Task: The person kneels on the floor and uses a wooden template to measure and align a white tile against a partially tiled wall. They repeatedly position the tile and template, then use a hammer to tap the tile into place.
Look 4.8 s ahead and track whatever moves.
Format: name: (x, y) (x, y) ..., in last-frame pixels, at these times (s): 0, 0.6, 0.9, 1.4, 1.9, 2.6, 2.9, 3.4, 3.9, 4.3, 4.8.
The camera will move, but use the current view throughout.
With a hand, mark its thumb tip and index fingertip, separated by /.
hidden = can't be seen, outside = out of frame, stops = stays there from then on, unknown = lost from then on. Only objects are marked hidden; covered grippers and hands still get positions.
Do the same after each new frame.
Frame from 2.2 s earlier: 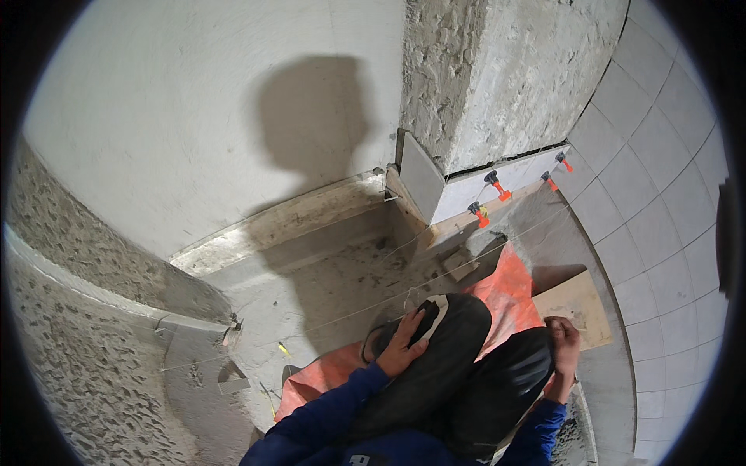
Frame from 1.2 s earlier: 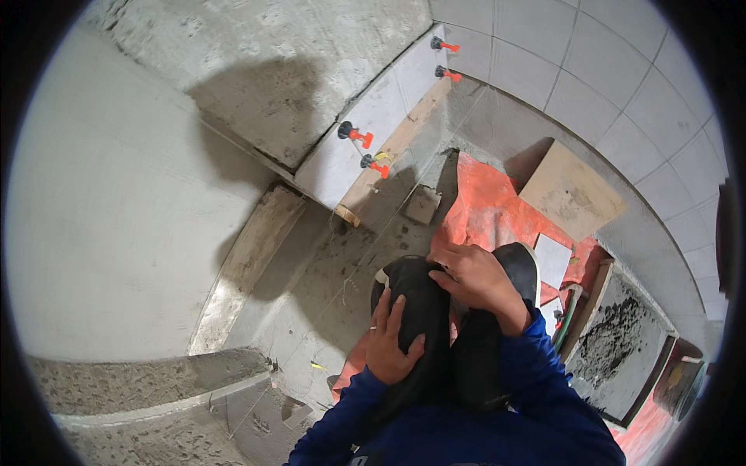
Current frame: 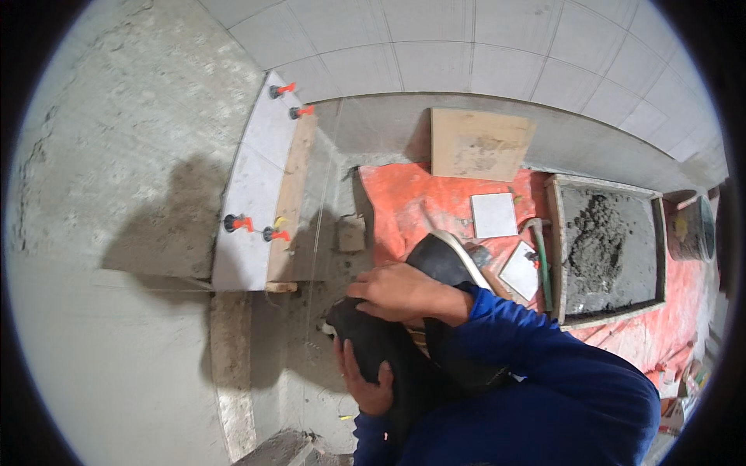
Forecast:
left hand: (386, 363)/(347, 342) (390, 361)/(350, 340) (393, 359)/(355, 336) (390, 344)/(343, 325) (392, 343)/(345, 323) (394, 346)/(347, 326) stops
right hand: (365, 310)/(361, 295) (368, 307)/(358, 292) (371, 308)/(362, 294) (372, 304)/(359, 290) (372, 301)/(356, 289) (368, 300)/(355, 290) (368, 298)/(353, 287) (367, 291)/(355, 284) (365, 289)/(355, 283) (360, 289)/(353, 283) (359, 293)/(351, 285)

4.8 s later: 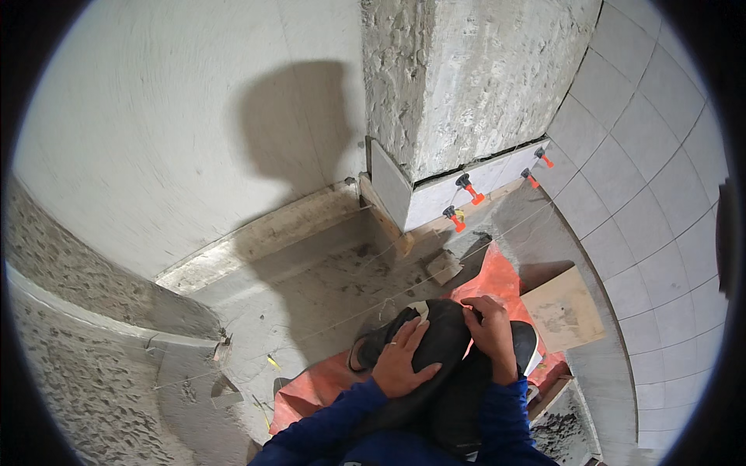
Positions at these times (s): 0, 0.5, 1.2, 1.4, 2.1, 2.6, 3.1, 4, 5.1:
small cut white tile piece: (226, 394) (226, 394) (226, 394) (226, 394) (226, 394) (226, 394) (226, 394) hidden (234, 329)
left hand: (438, 366)/(425, 322) (439, 365)/(426, 323) (433, 367)/(419, 323) (432, 367)/(418, 324) (433, 365)/(417, 322) (356, 213)/(357, 193) (376, 201)/(364, 166) (247, 407)/(246, 413) (207, 333)/(186, 314)
right hand: (467, 311)/(466, 301) (468, 311)/(467, 301) (467, 303)/(466, 298) (468, 302)/(467, 299) (477, 310)/(478, 308) (471, 341)/(474, 341) (514, 327)/(513, 328) (526, 296)/(517, 293) (534, 316)/(532, 307)

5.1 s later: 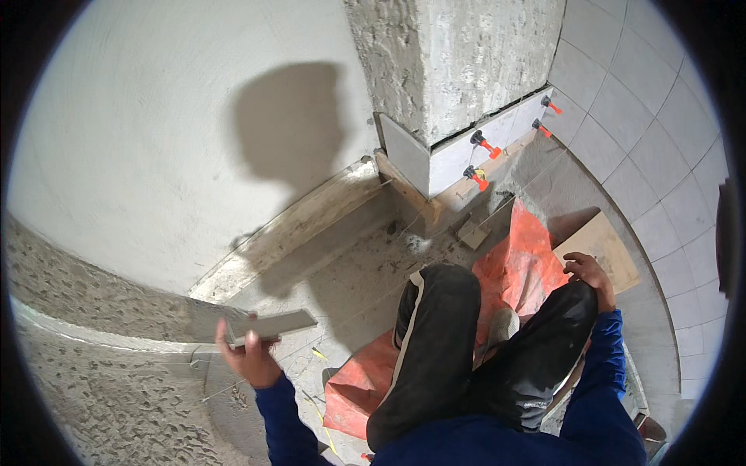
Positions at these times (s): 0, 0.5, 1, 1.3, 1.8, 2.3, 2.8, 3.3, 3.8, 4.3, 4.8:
small cut white tile piece: (275, 325) (332, 162) (336, 149) (340, 149) (338, 148) (338, 147) (338, 148) (342, 144) (362, 136) (363, 135) (378, 134)
left hand: (249, 333)/(225, 318) (331, 146)/(311, 139) (330, 137)/(322, 131) (335, 138)/(327, 130) (331, 133)/(327, 124) (330, 132)/(327, 125) (330, 133)/(328, 124) (337, 129)/(332, 122) (359, 115)/(355, 107) (357, 118)/(351, 112) (370, 117)/(368, 111)
right hand: (569, 267)/(566, 258) (579, 273)/(578, 263) (574, 269)/(571, 261) (575, 269)/(572, 261) (578, 269)/(575, 262) (577, 269)/(574, 262) (577, 270)/(574, 262) (577, 270)/(574, 262) (579, 272)/(576, 264) (577, 270)/(574, 262) (586, 272)/(583, 265)

